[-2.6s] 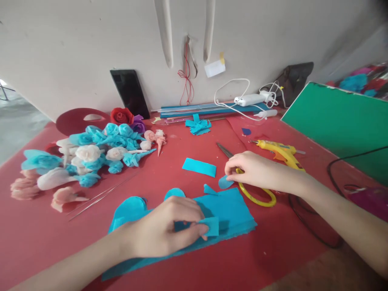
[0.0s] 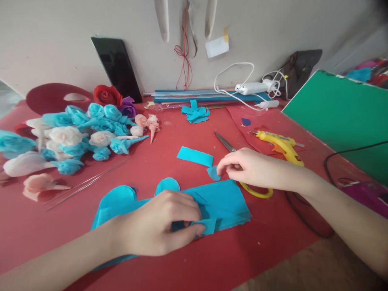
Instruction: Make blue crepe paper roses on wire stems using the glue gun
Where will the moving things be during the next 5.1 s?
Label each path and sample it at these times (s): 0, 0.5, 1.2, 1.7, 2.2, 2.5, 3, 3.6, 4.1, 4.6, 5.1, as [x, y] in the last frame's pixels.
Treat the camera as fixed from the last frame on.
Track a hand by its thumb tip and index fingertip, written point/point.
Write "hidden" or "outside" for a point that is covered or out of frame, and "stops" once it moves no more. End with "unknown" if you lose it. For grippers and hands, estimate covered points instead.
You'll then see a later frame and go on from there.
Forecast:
small rounded blue paper petal: [214, 173] [220, 174] [221, 175] stops
right hand: [230, 173]/[221, 181] [229, 174]/[220, 182] [231, 172]/[222, 177] [232, 171]/[223, 179] [232, 175]/[218, 177] [233, 177]/[217, 174] [234, 174]/[219, 177] [232, 183]/[216, 178] [236, 198]/[236, 201] [237, 203]/[230, 199] [234, 198]/[224, 186]

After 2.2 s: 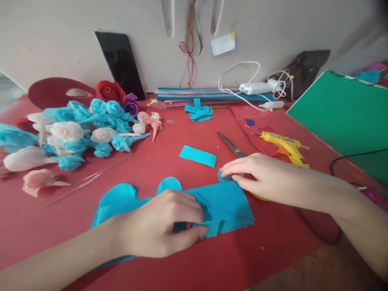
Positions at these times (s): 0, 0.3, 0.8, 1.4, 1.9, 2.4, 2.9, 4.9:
left hand: [208, 230]/[194, 248] [207, 231]/[194, 249] [206, 230]/[194, 248] [207, 229]/[196, 248] [207, 228]/[194, 246] [206, 230]/[198, 240] stops
right hand: [236, 176]/[222, 177] [238, 178]/[220, 174] [238, 175]/[222, 178] [236, 185]/[219, 179] [239, 200]/[239, 203] [241, 205]/[234, 201] [238, 200]/[228, 187] [251, 200]/[244, 191]

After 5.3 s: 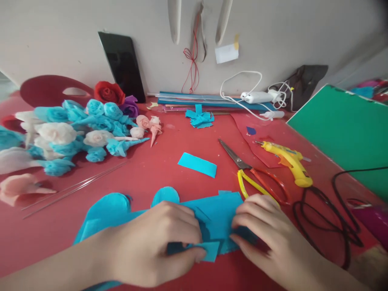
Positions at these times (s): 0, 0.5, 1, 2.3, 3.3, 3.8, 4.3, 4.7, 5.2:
blue crepe paper petal piece: [209, 251] [203, 268] [242, 212] [200, 128] [205, 133] [208, 137] [205, 134] [217, 147] [221, 151]
blue paper rosebud on wire stem: [203, 216] [213, 192] [226, 120] [200, 119] [197, 129] [216, 131] [222, 130] [213, 138] [218, 138]
left hand: [203, 254]/[191, 275] [197, 271]/[173, 290] [238, 204]/[215, 253] [200, 123]/[215, 123] [205, 132]/[195, 164] [211, 143]/[242, 128] [204, 131]/[237, 133] unknown
right hand: [236, 227]/[237, 234] [247, 214]/[251, 228] [242, 177]/[235, 184] [222, 158]/[206, 164] [215, 165]/[213, 192] [223, 154]/[209, 168] [230, 161]/[221, 172] [223, 163]/[215, 178] [228, 168]/[222, 187]

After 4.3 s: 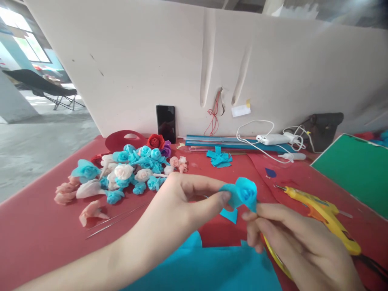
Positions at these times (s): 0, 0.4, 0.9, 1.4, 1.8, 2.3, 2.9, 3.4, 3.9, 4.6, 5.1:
blue crepe paper petal piece: [235, 196] [243, 205] [247, 209] [237, 202] [246, 207] [246, 210] [245, 215] [250, 231] [247, 226] [249, 215] [249, 236]
blue paper rosebud on wire stem: [246, 192] [240, 197] [244, 199] [240, 197] [248, 204] [248, 207] [246, 211] [251, 227] [248, 223] [249, 211] [247, 233]
left hand: [234, 192]/[257, 202] [242, 200]/[268, 206] [241, 205]/[271, 214] [238, 196]/[258, 205] [253, 228]/[259, 221] [259, 229]/[262, 224] [257, 231]/[256, 234] [263, 246]/[263, 241] [253, 243]/[261, 241] [240, 215]/[252, 224] [256, 258]/[269, 241]
right hand: [253, 216]/[247, 225] [248, 216]/[242, 229] [252, 221]/[249, 238] [252, 224]/[241, 227] [252, 226]/[243, 233] [250, 228]/[244, 249] [247, 238]/[236, 232] [249, 242]/[239, 235] [250, 243]/[232, 227] [256, 236]/[254, 253] [251, 262]/[262, 289]

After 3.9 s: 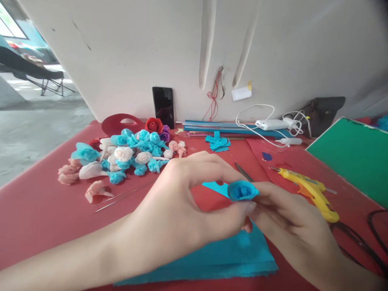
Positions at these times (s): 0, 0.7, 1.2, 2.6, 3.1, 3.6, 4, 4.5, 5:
blue crepe paper petal piece: [242, 193] [244, 183] [243, 200] [244, 216] [245, 220] [251, 223] [250, 226] [251, 226] [253, 227]
blue paper rosebud on wire stem: [243, 191] [244, 180] [241, 198] [242, 214] [243, 217] [248, 220] [248, 224] [250, 224] [252, 226]
left hand: [246, 206]/[253, 202] [236, 184]/[247, 191] [248, 217]/[261, 201] [242, 223]/[246, 236] [244, 233]/[253, 243] [238, 227]/[250, 239] [237, 226]/[251, 237] [244, 235]/[252, 236] [252, 223]/[248, 242]
right hand: [244, 208]/[228, 195] [250, 200]/[246, 212] [244, 220]/[252, 239] [249, 243]/[249, 250] [261, 247]/[262, 259] unknown

